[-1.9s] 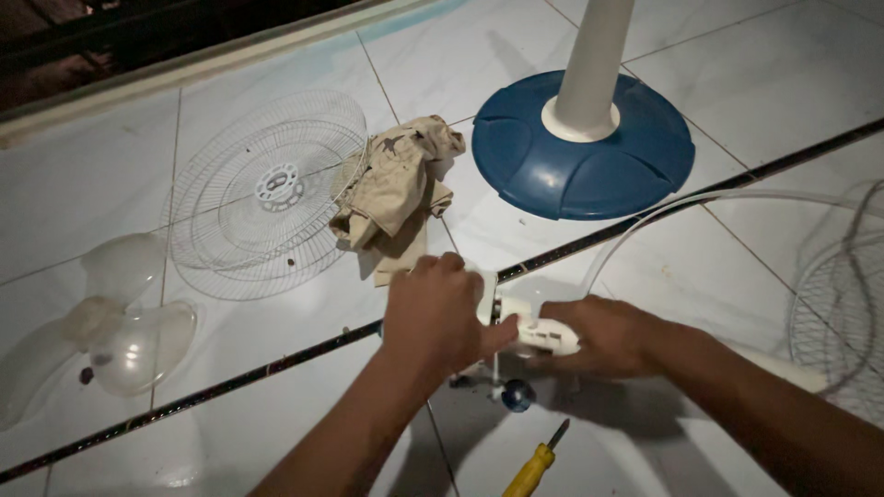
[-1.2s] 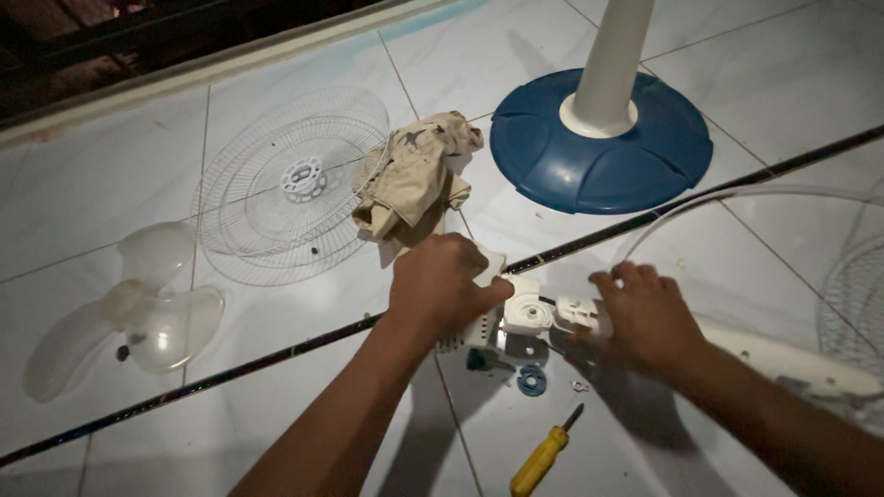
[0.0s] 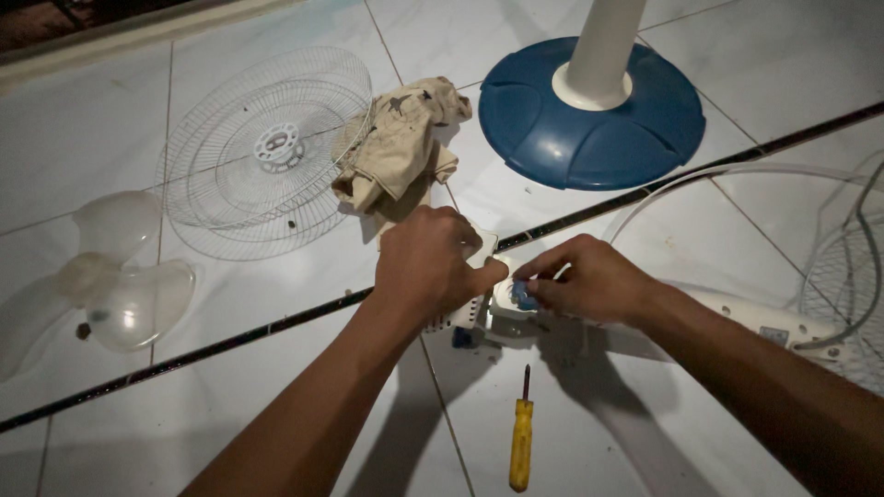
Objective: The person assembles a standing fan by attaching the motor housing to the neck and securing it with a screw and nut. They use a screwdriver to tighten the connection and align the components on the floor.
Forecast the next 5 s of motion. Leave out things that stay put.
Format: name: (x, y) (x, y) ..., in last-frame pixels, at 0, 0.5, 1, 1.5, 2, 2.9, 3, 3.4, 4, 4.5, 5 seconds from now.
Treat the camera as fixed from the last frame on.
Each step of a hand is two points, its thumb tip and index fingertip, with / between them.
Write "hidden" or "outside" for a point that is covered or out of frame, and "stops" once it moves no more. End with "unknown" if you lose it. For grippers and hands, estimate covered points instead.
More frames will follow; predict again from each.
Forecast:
white fan motor housing: (470, 276) (471, 277) (438, 264) (440, 279) (438, 276) (441, 274) (438, 274) (437, 274) (432, 265) (442, 269) (424, 262)
white fan neck column: (704, 315) (704, 315) (704, 315) (704, 315) (704, 315) (709, 333) (706, 328) (697, 312) (706, 310) (704, 295) (704, 297)
blue plastic washer disc: (525, 294) (525, 298) (523, 289) (528, 305) (525, 301) (529, 298) (527, 296) (529, 284) (524, 272) (529, 284) (514, 279)
left hand: (490, 276)/(472, 254) (500, 276)/(477, 249) (539, 294)/(506, 288) (515, 297)/(511, 319) (512, 296)/(515, 315) (518, 300)/(506, 309) (520, 298)/(511, 309) (520, 288)/(522, 307) (512, 275)/(518, 291) (522, 287)/(523, 297) (501, 279)/(509, 290)
right hand: (527, 289)/(519, 284) (553, 272)/(569, 292) (539, 291)/(531, 327) (544, 302)/(532, 333) (545, 296)/(552, 344) (592, 352)/(591, 281) (594, 353)/(592, 279) (600, 350)/(595, 277) (603, 333)/(591, 261) stops

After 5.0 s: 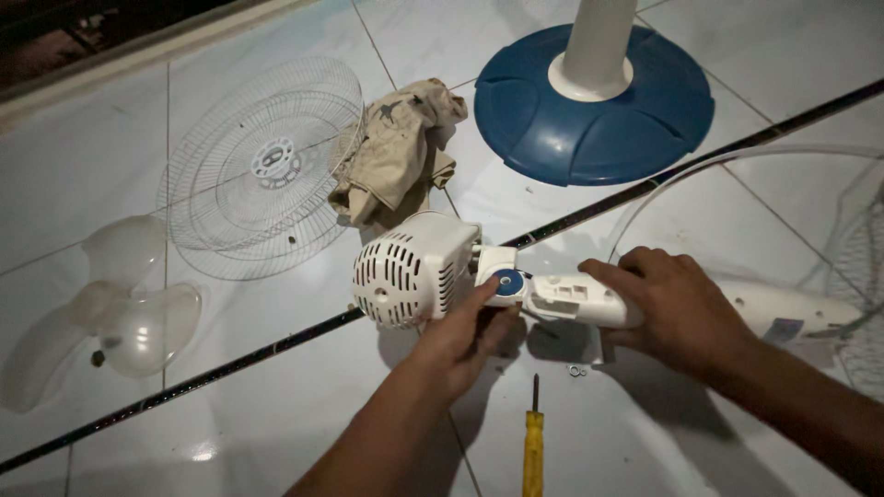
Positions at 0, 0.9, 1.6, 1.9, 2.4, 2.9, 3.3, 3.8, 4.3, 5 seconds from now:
white fan motor housing: (414, 271) (424, 271) (440, 270) (434, 262) (434, 262) (442, 261) (437, 263) (439, 260) (432, 259) (426, 257)
white fan neck column: (688, 306) (694, 326) (685, 302) (678, 315) (665, 318) (678, 328) (669, 324) (668, 324) (663, 325) (659, 322)
blue plastic washer disc: (507, 283) (514, 282) (522, 293) (511, 284) hidden hidden hidden hidden hidden hidden
left hand: (493, 284)/(503, 294) (505, 285)/(511, 308) (519, 292)/(519, 310) (516, 281)/(513, 297) (500, 283)/(507, 291) (518, 301)/(518, 297) (517, 305)/(508, 293) (516, 307)/(496, 309) (441, 332)/(422, 309) (447, 304)/(398, 212)
right hand: (600, 341)/(582, 264) (596, 350)/(579, 264) (585, 333)/(572, 268) (578, 338)/(565, 269) (562, 331)/(551, 267) (565, 347)/(559, 273) (555, 344)/(554, 270) (551, 344)/(550, 272) (554, 340)/(547, 268) (542, 335)/(543, 273)

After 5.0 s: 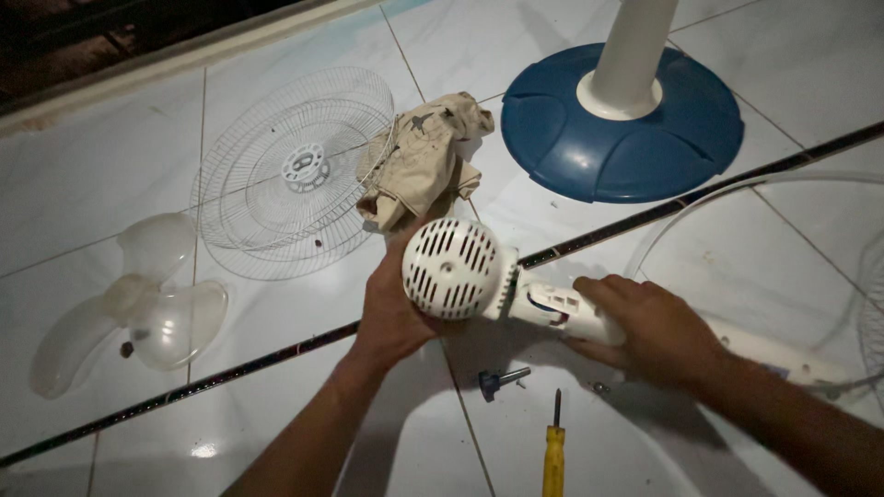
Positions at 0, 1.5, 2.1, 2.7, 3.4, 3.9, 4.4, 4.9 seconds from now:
white fan motor housing: (456, 269) (472, 297) (453, 293) (451, 291) (445, 281) (438, 276) (443, 265) (441, 259)
white fan neck column: (691, 345) (661, 378) (733, 391) (714, 368) (656, 343) stops
bolt with blue knob: (493, 382) (493, 382) hidden hidden (492, 382) (517, 326) (545, 266) hidden
left hand: (476, 316)/(431, 224) (500, 285)/(441, 237) (547, 341)/(540, 301) (543, 341)/(537, 321) (503, 355)/(540, 295) (505, 347)/(529, 294) (513, 328)/(526, 270) (509, 329)/(525, 280)
right hand: (569, 352)/(570, 290) (576, 339)/(573, 312) (573, 366)/(599, 329) (566, 365)/(592, 326) (504, 414)/(493, 380) (568, 333)/(565, 337) (536, 245)/(543, 273) (524, 264)/(540, 281)

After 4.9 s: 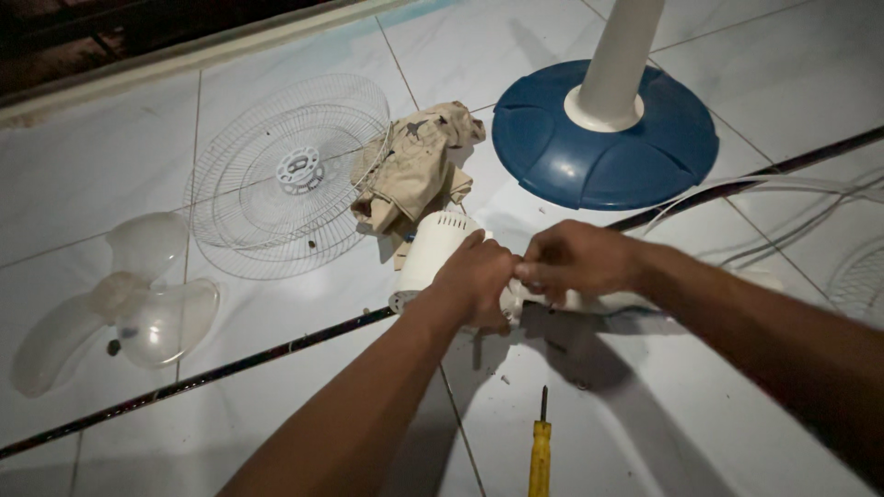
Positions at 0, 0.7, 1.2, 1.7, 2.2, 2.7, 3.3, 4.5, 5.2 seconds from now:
white fan neck column: (649, 290) (649, 290) (656, 270) (648, 266) (636, 256) stops
bolt with blue knob: hidden hidden hidden hidden (562, 265) (551, 267) (539, 270) (533, 264) (531, 268)
left hand: (500, 329)/(516, 283) (497, 343)/(516, 263) (503, 319)/(513, 266) (508, 314)/(512, 266) (503, 324)/(512, 268) (502, 321)/(509, 272) (507, 320)/(510, 274) (511, 302)/(509, 265) (501, 318)/(506, 278)
right hand: (516, 266)/(531, 284) (596, 238)/(577, 248) (579, 311)/(577, 262) (570, 286)/(567, 251) (538, 282)/(542, 269) (537, 283)/(539, 283) (543, 273)/(548, 268) (542, 272)/(545, 273) (532, 286)/(531, 263)

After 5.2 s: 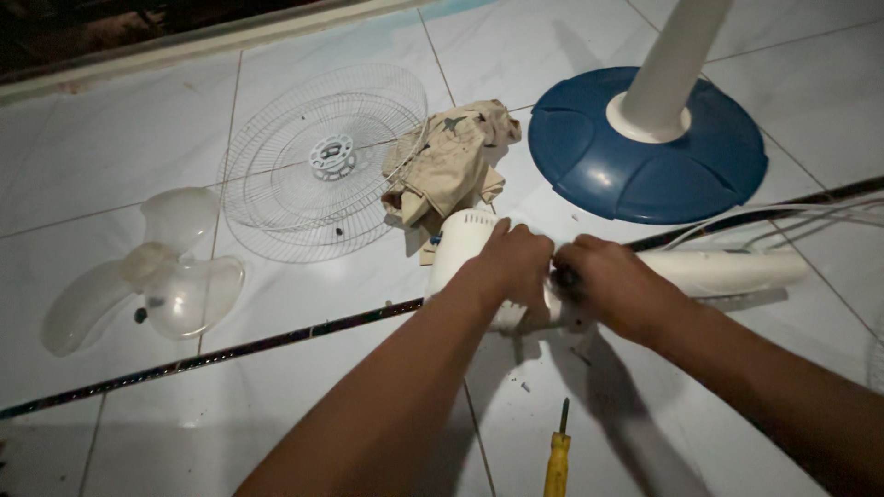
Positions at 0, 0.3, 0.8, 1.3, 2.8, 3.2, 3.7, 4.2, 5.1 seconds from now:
white fan motor housing: (463, 257) (474, 250) (469, 242) (493, 274) (470, 246) (471, 245) (475, 244) (475, 244) (482, 229)
white fan neck column: (687, 273) (687, 273) (701, 265) (709, 307) (634, 282) (632, 296) (637, 322) (629, 325) (617, 314)
bolt with blue knob: (565, 276) (578, 280) (564, 273) (564, 279) (549, 245) (546, 247) (547, 260) (543, 267) (536, 278)
left hand: (529, 324)/(536, 284) (542, 310)/(542, 271) (582, 296)/(553, 282) (572, 300)/(536, 280) (522, 263)/(538, 268) (515, 265)/(532, 269) (517, 274)/(534, 275) (520, 280)/(526, 285) (521, 271)/(531, 265)
right hand: (563, 295)/(565, 271) (556, 288)/(580, 284) (605, 311)/(598, 258) (599, 328)/(609, 284) (551, 257)/(558, 245) (536, 229)/(567, 238) (543, 284)/(561, 261) (531, 259)/(564, 250) (575, 346)/(600, 310)

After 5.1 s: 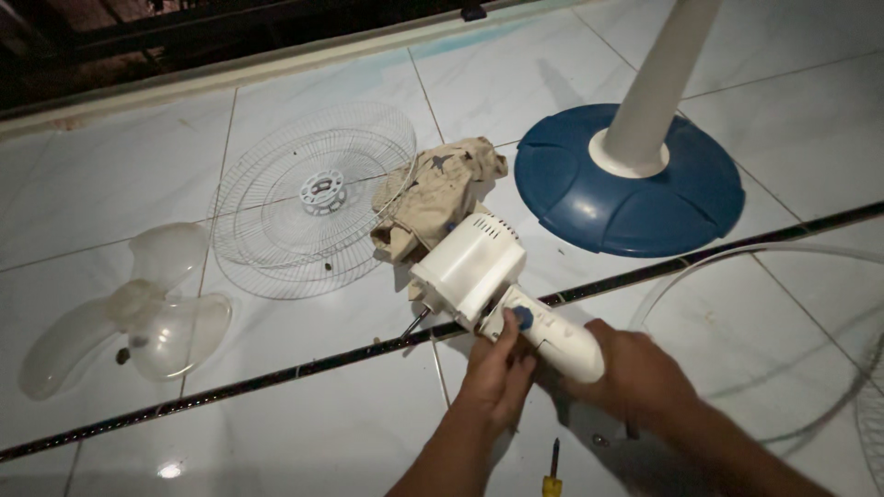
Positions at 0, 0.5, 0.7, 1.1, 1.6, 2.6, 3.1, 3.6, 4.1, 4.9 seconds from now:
white fan motor housing: (467, 269) (459, 273) (461, 272) (448, 293) (443, 290) (453, 226) (492, 244) (507, 265) (502, 251) (512, 247)
white fan neck column: (594, 362) (669, 391) (678, 379) (672, 386) (660, 406) (618, 405) (637, 428) (616, 440) (607, 439) (613, 445)
bolt with blue knob: (521, 318) (511, 335) (525, 345) (530, 381) (519, 384) (528, 284) (549, 312) (564, 328) (555, 316) (557, 301)
left hand: (506, 310)/(516, 303) (481, 308)/(513, 321) (486, 298)/(518, 312) (463, 334)/(519, 316) (431, 349)/(511, 331) (492, 286)/(496, 285) (504, 301)/(513, 294) (512, 308)/(508, 312) (508, 294)/(500, 295) (527, 291)/(508, 288)
right hand: (560, 386)/(584, 349) (552, 391)/(591, 341) (571, 392)/(601, 314) (608, 387)/(615, 332) (586, 418)/(600, 343) (568, 397)/(547, 336) (588, 424)/(564, 377) (591, 427)/(588, 402) (558, 324)/(547, 304) (554, 298)/(583, 327)

